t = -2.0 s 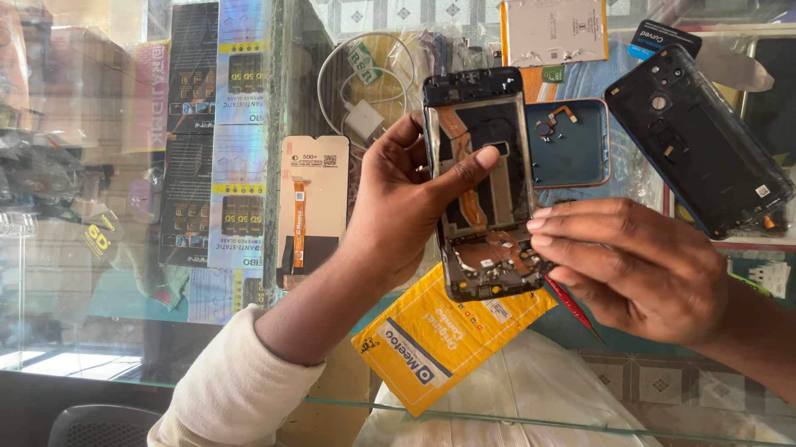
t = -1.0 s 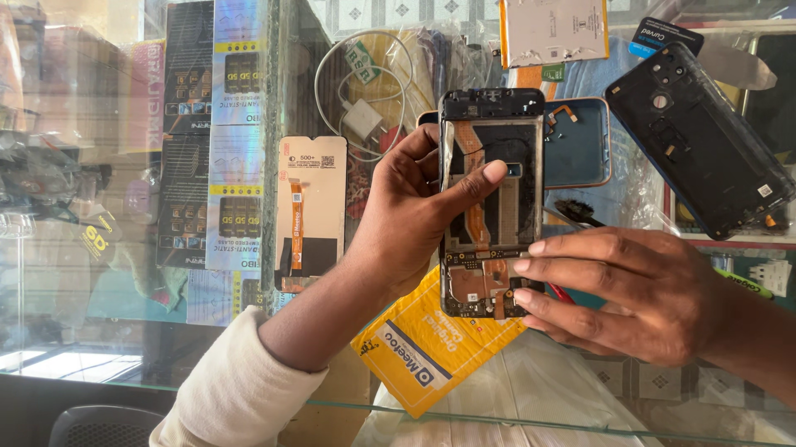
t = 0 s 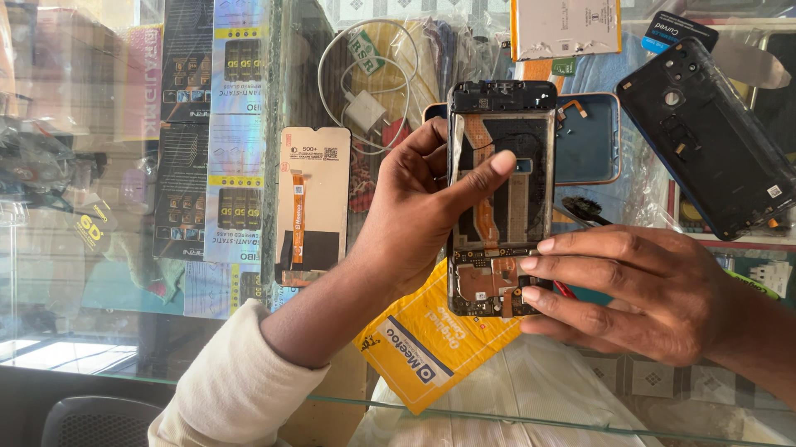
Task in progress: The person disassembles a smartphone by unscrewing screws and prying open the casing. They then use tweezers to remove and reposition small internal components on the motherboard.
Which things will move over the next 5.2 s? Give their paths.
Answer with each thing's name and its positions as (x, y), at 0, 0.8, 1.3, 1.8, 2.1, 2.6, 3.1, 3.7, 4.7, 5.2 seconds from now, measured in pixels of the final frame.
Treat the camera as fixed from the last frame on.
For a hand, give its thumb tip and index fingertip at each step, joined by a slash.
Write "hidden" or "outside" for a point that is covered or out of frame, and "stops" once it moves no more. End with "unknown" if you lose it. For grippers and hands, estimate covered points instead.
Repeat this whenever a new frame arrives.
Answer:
opened black smartphone chassis with motherboard: (501, 199) (523, 175) (522, 165) (523, 143) (533, 149) (535, 214) (491, 301) (493, 296) (512, 295) (498, 287)
left hand: (503, 163)/(492, 145) (486, 265)/(503, 134) (483, 232)/(488, 123) (500, 268)/(485, 110) (508, 278)/(495, 125) (501, 301)/(510, 190) (466, 374)/(471, 284) (470, 366)/(470, 281) (460, 272)/(467, 203) (457, 268)/(460, 190)
right hand: (543, 324)/(534, 298) (553, 311)/(555, 282) (558, 314)/(549, 292) (563, 277)/(566, 241) (571, 264)/(556, 221) (615, 291)/(590, 226) (559, 253)/(566, 229) (560, 232)/(571, 212) (580, 314)/(541, 283) (557, 305)/(508, 254)

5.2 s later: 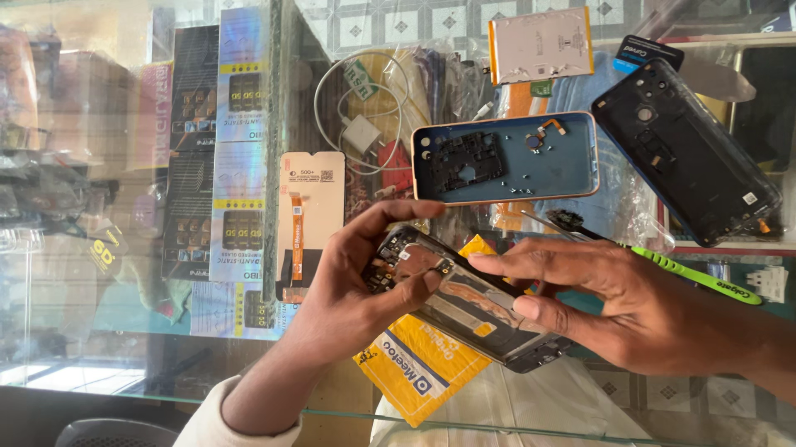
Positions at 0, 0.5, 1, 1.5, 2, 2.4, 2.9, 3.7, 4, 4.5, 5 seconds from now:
opened black smartphone chassis with motherboard: (473, 299) (463, 309) (465, 323) (456, 323) (458, 329) (469, 355) (473, 369) (478, 363) (478, 361) (474, 365) (484, 363)
left hand: (433, 283)/(435, 212) (432, 282)/(430, 244) (424, 280)/(415, 256) (441, 281)/(407, 257) (437, 285)/(409, 265) (451, 311)/(433, 284) (434, 303)/(444, 280) (428, 303)/(461, 247) (440, 309)/(451, 233) (440, 316)/(442, 223) (460, 315)/(433, 201)
right hand: (527, 315)/(482, 269) (517, 317)/(473, 277) (523, 304)/(484, 279) (513, 350)/(470, 292) (528, 346)/(483, 305) (519, 357)/(478, 310) (505, 342)/(489, 320) (496, 334)/(491, 310) (499, 337)/(492, 310) (492, 336)/(482, 310) (488, 310)/(475, 279)

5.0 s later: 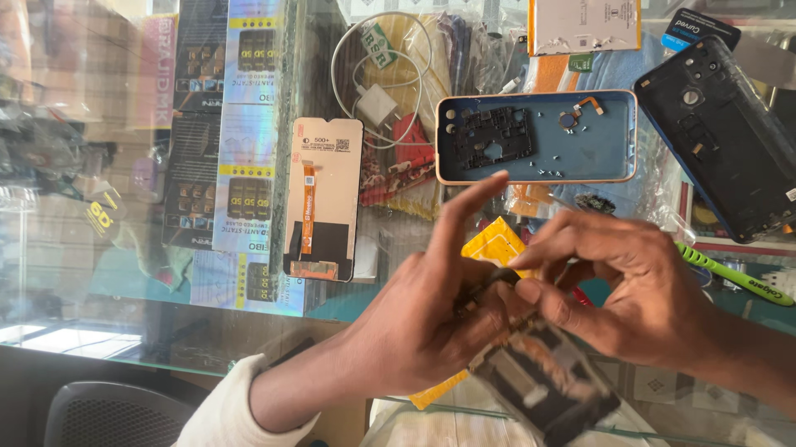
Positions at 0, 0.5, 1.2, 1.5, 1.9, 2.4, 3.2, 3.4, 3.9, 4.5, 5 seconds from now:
opened black smartphone chassis with motherboard: (531, 356) (518, 352) (516, 340) (515, 340) (518, 342) (527, 348) (527, 339) (524, 339) (529, 345) (545, 350) (547, 357)
left hand: (510, 303)/(486, 173) (479, 281)/(473, 176) (488, 291)/(464, 160) (487, 291)/(464, 158) (484, 296)/(464, 160) (497, 299)/(474, 162) (495, 301)/(459, 162) (497, 302)/(454, 160) (499, 305)/(454, 161) (492, 299)/(456, 167) (490, 295)/(454, 172)
right hand: (532, 299)/(518, 265) (525, 303)/(509, 278) (527, 299)/(516, 270) (524, 298)/(512, 273) (523, 301)/(513, 278) (536, 301)/(520, 274) (534, 314)/(518, 278) (524, 313)/(517, 281) (519, 308)/(523, 270) (523, 296)/(515, 271) (522, 291)/(510, 270)

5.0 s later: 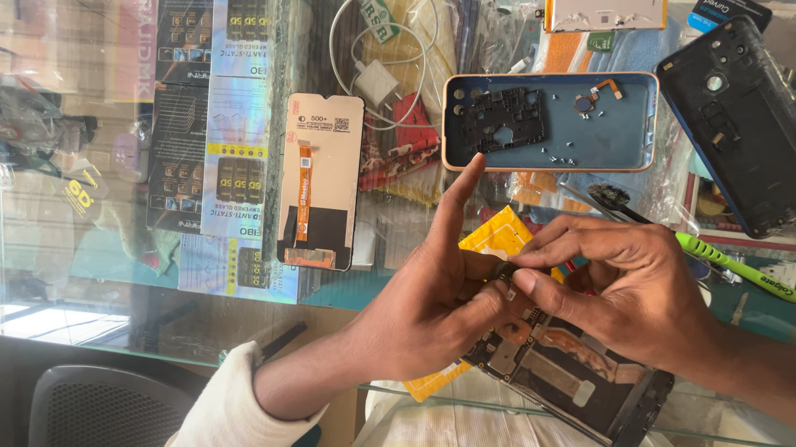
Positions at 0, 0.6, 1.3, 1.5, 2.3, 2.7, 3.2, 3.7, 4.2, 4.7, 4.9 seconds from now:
opened black smartphone chassis with motherboard: (560, 355) (582, 356) (565, 324) (565, 327) (529, 348) (495, 333) (487, 334) (482, 335) (482, 334) (473, 330) (473, 330)
left hand: (504, 292)/(469, 163) (513, 295)/(488, 156) (512, 285)/(463, 141) (504, 288)/(467, 146) (522, 293)/(526, 276) (503, 309)/(519, 265) (490, 306)/(510, 259) (488, 310)/(506, 268) (490, 305)/(503, 269) (486, 296)/(492, 262) (486, 298)/(492, 263)
right hand: (534, 286)/(522, 265) (542, 293)/(532, 277) (558, 322)/(549, 269) (552, 321)/(544, 268) (565, 310)/(555, 251) (555, 296)/(538, 268) (556, 294)/(543, 268) (552, 296)/(540, 264) (549, 297)/(539, 260) (543, 292)/(544, 266) (543, 290)/(543, 264)

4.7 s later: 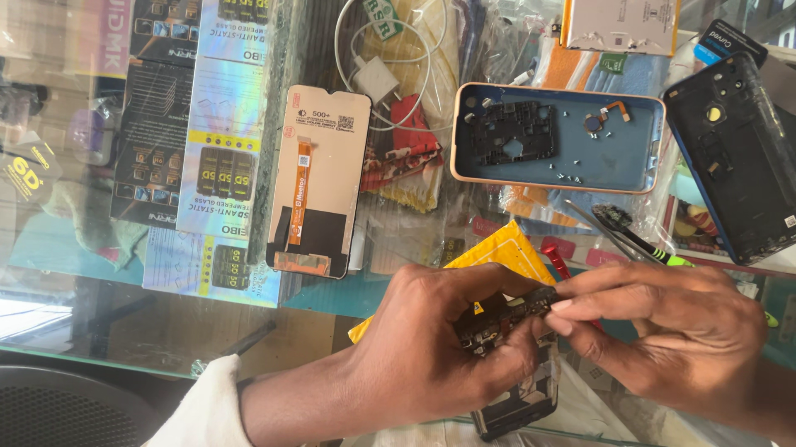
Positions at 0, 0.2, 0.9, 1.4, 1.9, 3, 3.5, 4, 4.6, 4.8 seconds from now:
opened black smartphone chassis with motherboard: (510, 363) (510, 363) (513, 366) (523, 372) (524, 375) (529, 378) (524, 372) (527, 375) stops
left hand: (532, 337)/(533, 304) (532, 339)/(533, 304) (534, 332)/(528, 310) (547, 336)/(539, 319) (550, 345)/(548, 316) (547, 338)/(543, 312) (546, 345)/(545, 303) (554, 348)/(549, 299) (556, 353)/(558, 296) (553, 354)/(560, 299)
right hand: (566, 327)/(572, 306) (567, 326)/(572, 304) (570, 339)/(566, 312) (573, 341)/(560, 296) (580, 337)/(569, 305) (571, 333)/(566, 292) (581, 336)/(578, 304) (580, 323)/(594, 296) (593, 332)/(582, 287) (592, 329)/(585, 290)

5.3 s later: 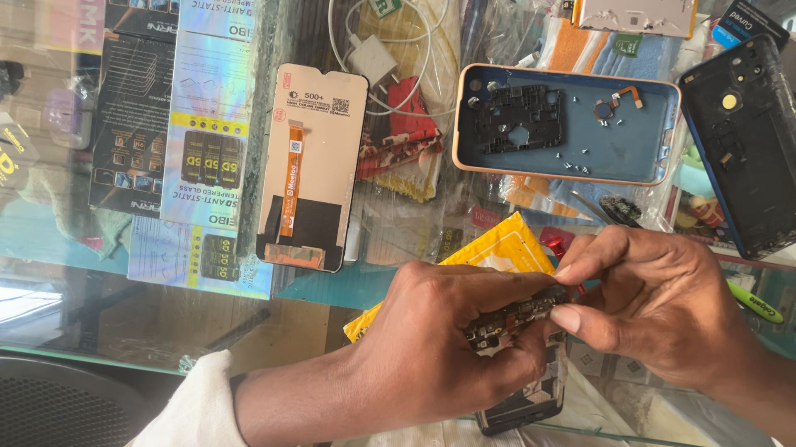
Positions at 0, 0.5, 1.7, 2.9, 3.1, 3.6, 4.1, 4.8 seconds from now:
opened black smartphone chassis with motherboard: (517, 359) (519, 361) (528, 350) (526, 347) (526, 346) (522, 342) stops
left hand: (537, 341)/(548, 287) (548, 342)/(548, 296) (564, 307)/(558, 284) (560, 305)/(562, 283) (561, 299)/(560, 286) (553, 295)/(550, 289) (545, 288)/(548, 276) (548, 286)/(552, 272)
right hand: (574, 317)/(570, 281) (584, 331)/(583, 300) (590, 307)/(589, 276) (584, 299)/(592, 282) (582, 297)/(590, 280) (581, 296)/(582, 274) (577, 295)/(581, 280) (589, 292)/(588, 278)

